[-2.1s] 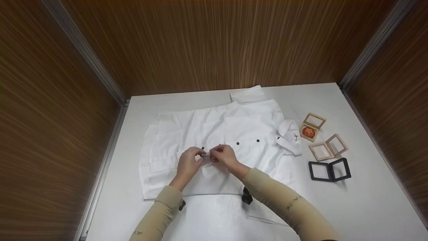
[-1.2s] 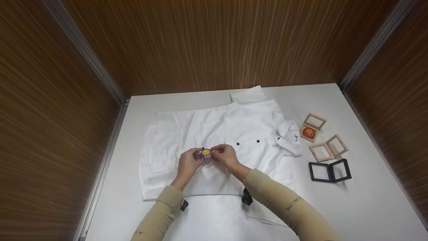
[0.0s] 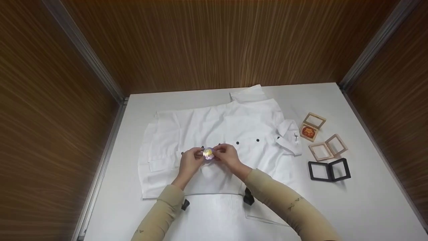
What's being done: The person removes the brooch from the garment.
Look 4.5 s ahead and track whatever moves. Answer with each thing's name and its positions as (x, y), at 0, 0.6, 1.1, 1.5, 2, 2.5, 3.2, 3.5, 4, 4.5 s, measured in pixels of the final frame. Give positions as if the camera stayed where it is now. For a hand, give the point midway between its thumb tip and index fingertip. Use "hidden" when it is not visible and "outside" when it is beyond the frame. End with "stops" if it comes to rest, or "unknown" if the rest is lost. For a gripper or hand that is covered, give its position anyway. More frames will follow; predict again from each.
round purple and yellow brooch: (208, 154) (209, 154) (212, 153) (216, 153) (221, 153) (228, 151) (236, 150) (239, 150) (244, 149) (249, 148)
left hand: (208, 152) (209, 152) (211, 151) (214, 150) (217, 150) (222, 150) (227, 151) (229, 151) (231, 151) (234, 151)
right hand: (217, 150) (217, 150) (220, 150) (223, 149) (228, 148) (235, 147) (243, 146) (246, 146) (252, 145) (257, 145)

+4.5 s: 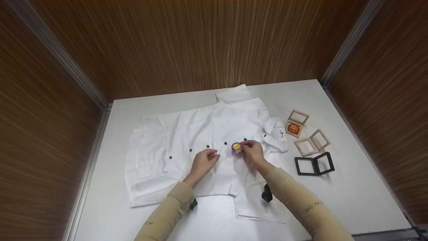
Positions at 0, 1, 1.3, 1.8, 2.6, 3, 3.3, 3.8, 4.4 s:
round purple and yellow brooch: (237, 148) (244, 145) (247, 145) (250, 145) (253, 143) (259, 141) (262, 140) (265, 139) (268, 139)
left hand: (222, 152) (227, 152) (228, 151) (232, 151) (235, 151) (238, 152) (239, 152) stops
right hand: (244, 144) (252, 142) (255, 141) (258, 141) (261, 140) (267, 138) (270, 137) (273, 137) (276, 136)

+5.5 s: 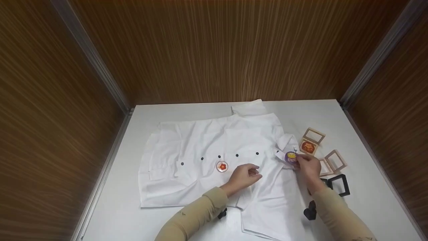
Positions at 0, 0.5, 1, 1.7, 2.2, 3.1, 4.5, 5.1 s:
round purple and yellow brooch: (291, 157) (299, 158) (303, 160) (311, 161) (315, 161) stops
left hand: (264, 170) (267, 173) (272, 174) (279, 176) (282, 177) (282, 179) (274, 178) (271, 176)
right hand: (301, 155) (309, 157) (314, 157) (320, 159) (325, 159) (328, 161) (329, 167) (326, 164)

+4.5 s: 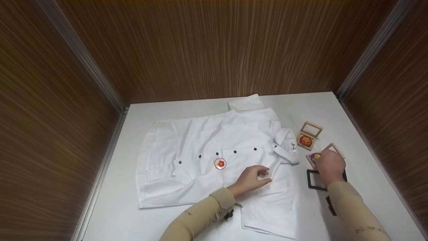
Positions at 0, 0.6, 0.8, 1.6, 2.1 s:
left hand: (273, 173) (269, 171) (267, 170) (264, 170) (262, 170)
right hand: (327, 160) (324, 157) (323, 156) (313, 151) (307, 150)

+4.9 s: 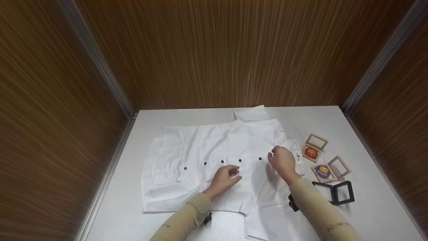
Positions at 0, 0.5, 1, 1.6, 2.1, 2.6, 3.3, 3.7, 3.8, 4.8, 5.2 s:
left hand: (244, 171) (236, 167) (229, 165) (224, 164) (223, 164) (224, 165) stops
right hand: (275, 152) (269, 152) (260, 150) (249, 154) (241, 159) (239, 164) (237, 167) (234, 168) stops

